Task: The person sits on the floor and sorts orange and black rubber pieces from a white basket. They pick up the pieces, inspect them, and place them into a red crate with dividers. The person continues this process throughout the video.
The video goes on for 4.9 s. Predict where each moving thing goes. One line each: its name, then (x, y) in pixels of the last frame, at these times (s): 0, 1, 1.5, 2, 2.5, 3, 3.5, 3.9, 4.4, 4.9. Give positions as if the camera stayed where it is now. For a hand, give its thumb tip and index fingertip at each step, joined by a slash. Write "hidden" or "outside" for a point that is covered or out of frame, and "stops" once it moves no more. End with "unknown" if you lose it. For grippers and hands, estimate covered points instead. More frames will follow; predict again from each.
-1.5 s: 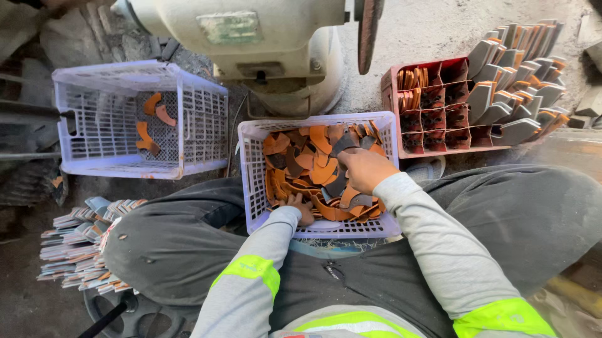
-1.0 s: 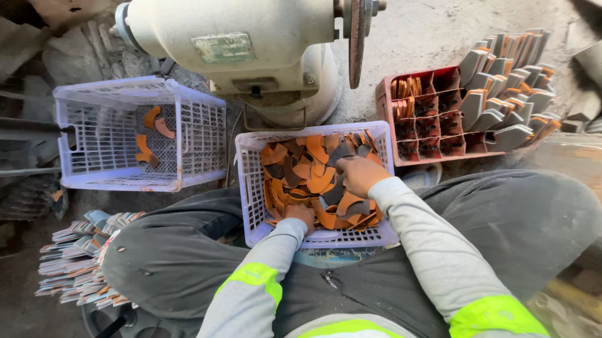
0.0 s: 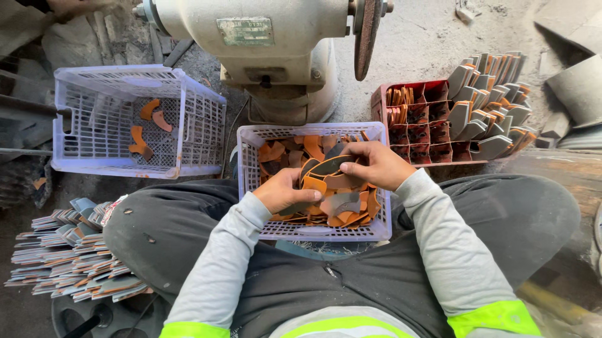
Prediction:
stack of curved orange and black rubber pieces: (327, 167) (337, 152) (346, 146) (336, 145) (339, 145) (335, 147) (327, 143) (322, 147) (320, 147) (327, 149)
curved brown rubber piece: (303, 195) (316, 139) (317, 139) (313, 151) (316, 152) (317, 151) (301, 138) (292, 129) (286, 131) (295, 136)
left hand: (319, 197)/(322, 187) (309, 143)/(319, 144) (316, 154)/(319, 150) (327, 162)/(323, 160) (336, 171)/(329, 155) (328, 160)/(328, 160) (313, 143)/(317, 147) (300, 133)/(307, 133) (302, 132)/(305, 131) (307, 140)/(311, 140)
right hand: (341, 168)/(339, 167) (357, 137)/(360, 137) (360, 128)/(357, 121) (346, 135)/(342, 133) (355, 134)/(348, 133) (338, 148)/(336, 134) (332, 154)/(327, 140) (324, 165)/(323, 131) (330, 157)/(329, 147) (337, 148)/(343, 140)

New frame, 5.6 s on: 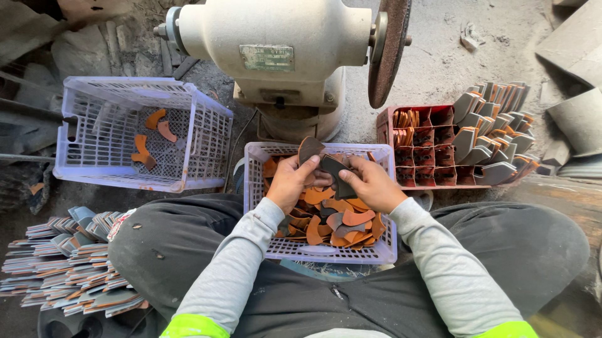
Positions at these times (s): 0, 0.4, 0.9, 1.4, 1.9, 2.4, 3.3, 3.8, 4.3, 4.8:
stack of curved orange and black rubber pieces: (337, 175) (352, 168) (352, 171) (351, 177) (361, 157) (333, 169) (336, 168) (336, 162) (322, 170) (324, 174)
left hand: (314, 157)/(323, 160) (303, 171)/(308, 162) (327, 207)/(317, 198) (309, 222)/(310, 207) (307, 180)/(306, 172) (323, 176)/(323, 176) (321, 166)/(325, 165) (318, 161)/(329, 162) (305, 155)/(315, 145) (305, 152)/(318, 142)
right hand: (341, 173)/(342, 173) (359, 167)/(361, 161) (358, 167)/(363, 160) (358, 190)/(365, 178) (365, 150)/(371, 150) (349, 161)/(345, 162) (350, 165)/(353, 162) (349, 162)/(356, 161) (329, 189)/(330, 173) (329, 198)/(335, 175)

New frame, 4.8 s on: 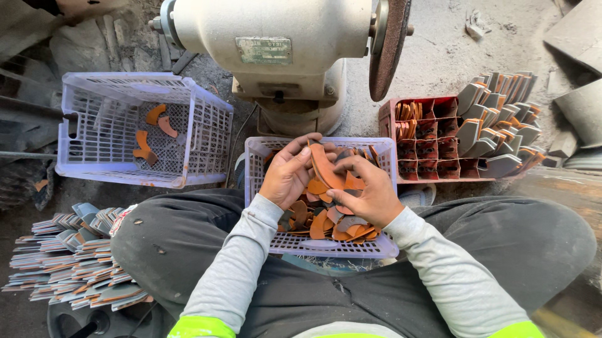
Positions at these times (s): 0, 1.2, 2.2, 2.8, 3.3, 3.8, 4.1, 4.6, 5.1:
stack of curved orange and black rubber pieces: (325, 168) (295, 161) (300, 167) (286, 170) (298, 164) (326, 167) (329, 168) (330, 165) (320, 166)
left hand: (306, 147)/(318, 136) (295, 142)/(297, 134) (307, 153)/(308, 144) (286, 150)/(292, 145) (295, 144)/(300, 129) (325, 156)/(329, 143) (317, 151)/(332, 140) (321, 150)/(323, 140) (314, 148)/(312, 138)
right hand: (330, 192)/(336, 169) (354, 201)/(344, 181) (338, 213)/(319, 194) (277, 214)/(270, 201) (346, 162)/(355, 156) (328, 190)/(335, 173) (328, 191)/(337, 172) (339, 180)/(339, 167) (342, 179)/(339, 170)

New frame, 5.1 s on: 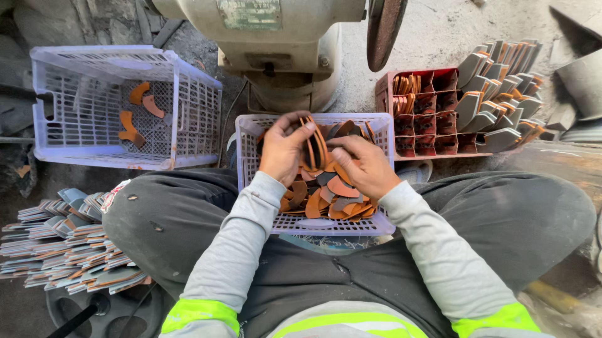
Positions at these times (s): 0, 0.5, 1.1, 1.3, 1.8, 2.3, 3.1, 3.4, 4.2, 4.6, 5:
stack of curved orange and black rubber pieces: (314, 144) (308, 147) (287, 142) (287, 143) (332, 171) (317, 170) (328, 159) (321, 156) (324, 145) stops
left hand: (308, 125)/(306, 114) (295, 117)/(299, 107) (278, 115)/(283, 104) (280, 119)/(285, 109) (346, 165)/(340, 172) (325, 141)/(324, 160) (325, 133)/(328, 137) (316, 129)/(327, 128) (316, 132)/(321, 111) (309, 127)/(319, 114) (308, 125)/(316, 113)
right hand: (337, 157)/(334, 147) (339, 203)/(322, 186) (326, 191)/(313, 180) (325, 187)/(325, 178) (371, 151)/(374, 141) (345, 172)/(351, 161) (345, 157)/(336, 145) (339, 179)/(328, 146) (335, 176)/(330, 146) (339, 180)/(331, 143) (345, 168)/(339, 139)

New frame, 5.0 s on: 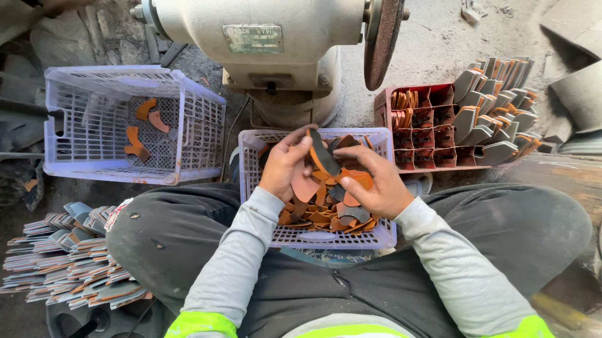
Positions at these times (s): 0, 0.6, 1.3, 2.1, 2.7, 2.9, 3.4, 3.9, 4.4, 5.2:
stack of curved orange and black rubber pieces: (321, 157) (342, 157) (343, 158) (345, 155) (333, 157) (332, 161) (336, 158) (375, 147) (437, 92) (419, 111)
left hand: (309, 140)/(317, 128) (345, 166)/(336, 138) (336, 159)/(336, 157) (337, 158)/(337, 158) (322, 147)/(326, 150) (321, 147)/(322, 152) (330, 155)/(329, 155) (340, 165)/(338, 158) (338, 178)/(334, 171) (317, 183)/(324, 173)
right hand: (345, 181)/(339, 154) (344, 175)/(345, 155) (352, 160)/(354, 154) (353, 156)/(354, 153) (346, 166)/(349, 140) (331, 178)/(341, 145) (341, 175)/(339, 157) (382, 146)/(387, 138) (433, 86)/(443, 86) (418, 107)/(425, 109)

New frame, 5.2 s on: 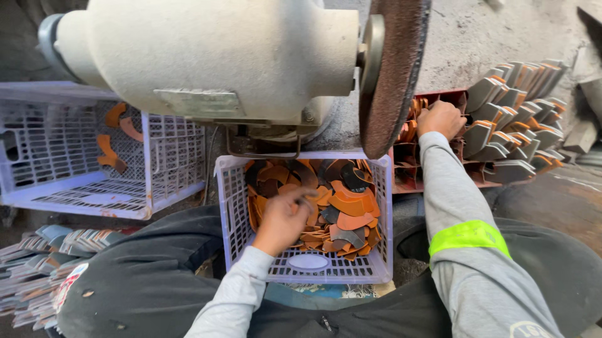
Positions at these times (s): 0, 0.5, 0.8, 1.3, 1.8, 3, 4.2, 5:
handful of orange rubber pieces: hidden hidden hidden hidden hidden hidden (318, 203) (343, 196)
left hand: (307, 204)/(315, 191) (267, 159)/(270, 154) (291, 167)/(291, 158) (292, 170)/(290, 162) (295, 174)/(291, 165) (289, 193)/(284, 174) (285, 193)/(300, 187) (319, 194)/(320, 182)
right hand: (424, 105)/(432, 106) (456, 79)/(456, 80) (347, 162)/(361, 155) (301, 236)/(292, 218) (343, 157)/(360, 148) (303, 191)/(299, 156) (344, 219)/(338, 197) (351, 209)/(352, 195)

